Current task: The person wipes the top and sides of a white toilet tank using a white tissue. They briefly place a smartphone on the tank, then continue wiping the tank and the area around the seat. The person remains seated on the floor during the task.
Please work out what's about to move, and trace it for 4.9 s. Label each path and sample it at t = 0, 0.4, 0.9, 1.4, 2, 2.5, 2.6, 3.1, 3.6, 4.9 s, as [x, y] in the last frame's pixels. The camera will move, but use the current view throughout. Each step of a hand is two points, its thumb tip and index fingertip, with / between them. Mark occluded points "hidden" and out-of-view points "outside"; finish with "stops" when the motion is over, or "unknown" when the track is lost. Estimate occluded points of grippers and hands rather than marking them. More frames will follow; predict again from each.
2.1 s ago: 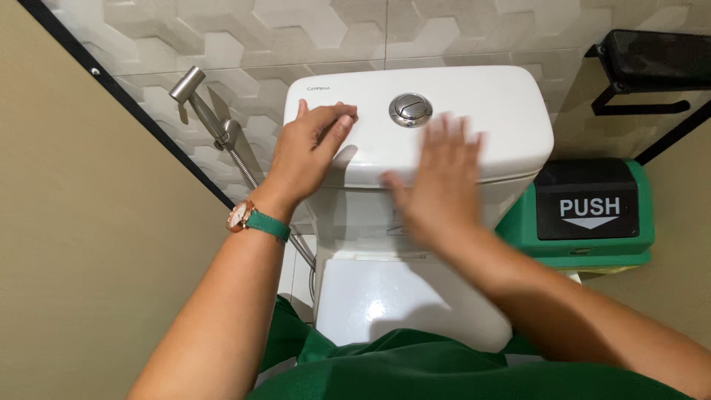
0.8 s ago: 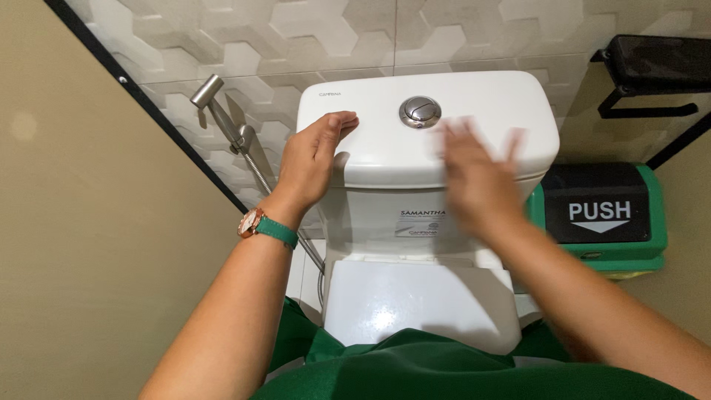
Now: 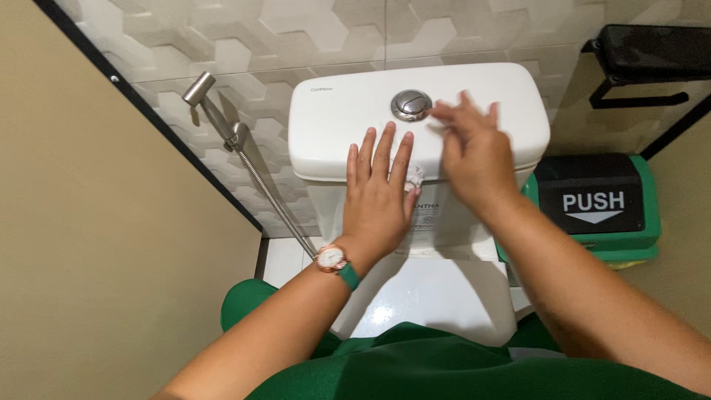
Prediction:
white tissue: [413, 176] [360, 169] [407, 171] [408, 171] [376, 172] [425, 177] [418, 178] [417, 179] [377, 167] [329, 160]
left hand: [416, 185]/[404, 130] [360, 177]/[344, 126] [407, 183]/[394, 128] [403, 187]/[391, 129] [362, 182]/[361, 132] [420, 193]/[399, 138] [418, 192]/[397, 137] [428, 191]/[386, 138] [402, 174]/[357, 131] [332, 167]/[309, 126]
right hand: [447, 133]/[429, 114] [448, 139]/[439, 128] [449, 142]/[439, 129] [450, 142]/[440, 130] [448, 144]/[438, 132] [454, 145]/[444, 132] [454, 145]/[444, 132] [455, 144]/[446, 132] [456, 145]/[446, 134] [450, 146]/[440, 138]

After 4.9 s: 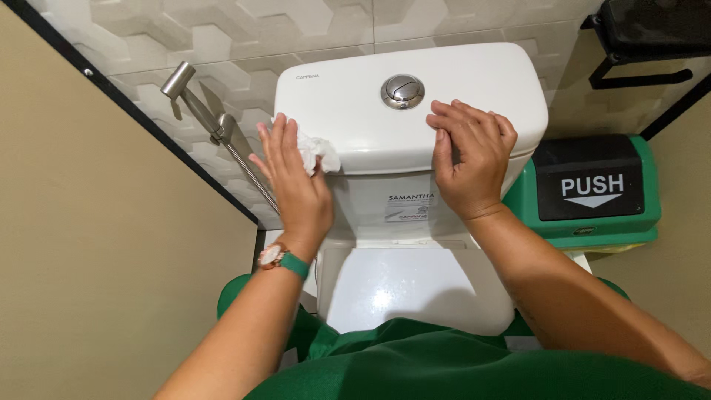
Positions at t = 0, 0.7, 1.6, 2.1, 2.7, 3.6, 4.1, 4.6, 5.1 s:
white tissue: [317, 152] [332, 138] [375, 125] [393, 131] [372, 122] [297, 131] [293, 141] [290, 135] [430, 160]
left hand: [321, 159]/[293, 117] [345, 141]/[308, 106] [374, 131]/[346, 87] [387, 131]/[362, 89] [365, 133]/[351, 95] [291, 133]/[268, 106] [281, 141]/[264, 119] [277, 126]/[269, 104] [424, 168]/[407, 114]

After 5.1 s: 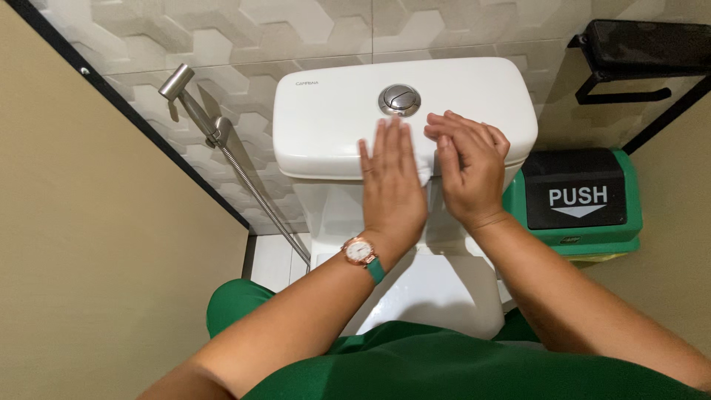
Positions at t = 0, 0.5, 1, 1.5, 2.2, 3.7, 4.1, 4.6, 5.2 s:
white tissue: [424, 169] [464, 148] [416, 153] [455, 133] [456, 123] [455, 111] [442, 103] [423, 132] [419, 141]
left hand: [419, 176]/[403, 124] [456, 157]/[454, 107] [389, 108]/[377, 79] [367, 122]/[356, 95] [377, 130]/[370, 96] stops
right hand: [443, 138]/[430, 132] [475, 114]/[472, 98] [410, 161]/[413, 135] [460, 139]/[459, 122] [448, 145]/[443, 127] [470, 80]/[469, 76] [450, 118]/[442, 93] [431, 150]/[439, 112] [434, 154]/[440, 119]

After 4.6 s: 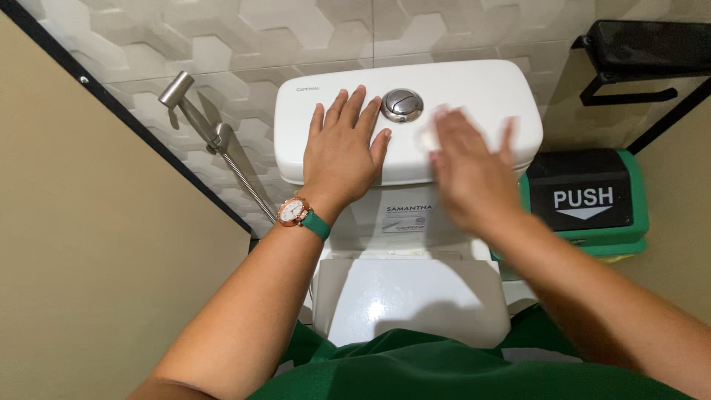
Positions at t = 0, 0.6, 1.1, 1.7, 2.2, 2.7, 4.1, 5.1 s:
white tissue: [431, 136] [428, 145] [480, 124] [498, 110] [488, 89] [499, 72] [432, 122] [370, 159]
right hand: [439, 153]/[447, 116] [442, 158]/[449, 122] [487, 141]/[483, 120] [503, 108]/[525, 89] [484, 87]/[498, 72] [505, 65]/[511, 57] [448, 112]/[444, 114] [385, 158]/[371, 148]

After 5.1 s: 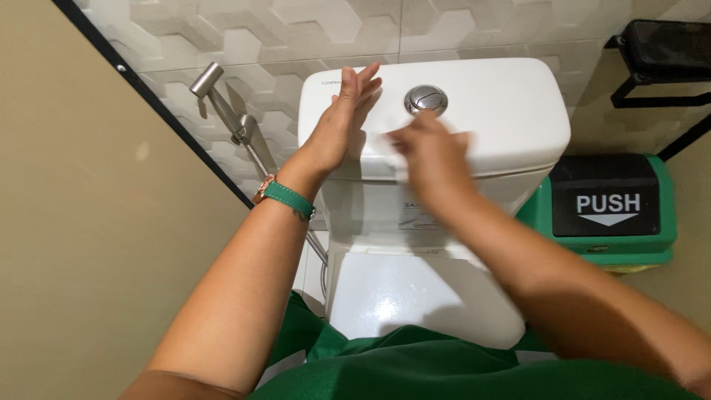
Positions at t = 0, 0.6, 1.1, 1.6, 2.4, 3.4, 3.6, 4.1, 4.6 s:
white tissue: [392, 153] [393, 160] [391, 155] [463, 150] [430, 145] [369, 143] [397, 150] [404, 149] [492, 154]
left hand: [345, 70]/[376, 63] [373, 93]/[385, 77] [359, 115]/[366, 70] [345, 109]/[359, 60] [312, 99]/[351, 62] [338, 98]/[366, 76] [347, 104]/[368, 87] [372, 113]/[383, 105] [402, 133]/[392, 89]
right hand: [407, 153]/[394, 142] [396, 149]/[396, 142] [397, 148]/[393, 141] [458, 148]/[455, 140] [435, 147]/[432, 139] [387, 143]/[381, 141] [406, 142]/[403, 138] [426, 142]/[415, 144] [497, 148]/[490, 133]

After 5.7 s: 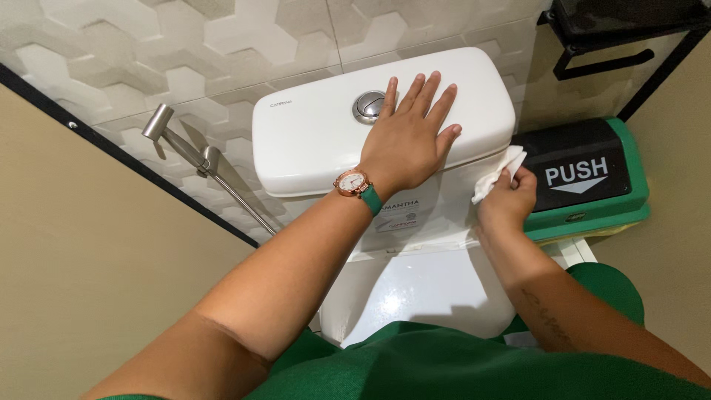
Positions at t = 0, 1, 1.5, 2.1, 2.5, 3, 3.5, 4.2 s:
white tissue: [498, 172] [453, 172] [448, 174] [456, 193] [457, 203] [467, 196] [472, 205] [513, 133]
right hand: [504, 171]/[506, 169] [440, 182]/[444, 178] [437, 186]/[437, 183] [458, 197]/[462, 195] [459, 198]/[463, 194] [475, 188]/[480, 187] [479, 195]/[487, 194] [515, 137]/[513, 129]

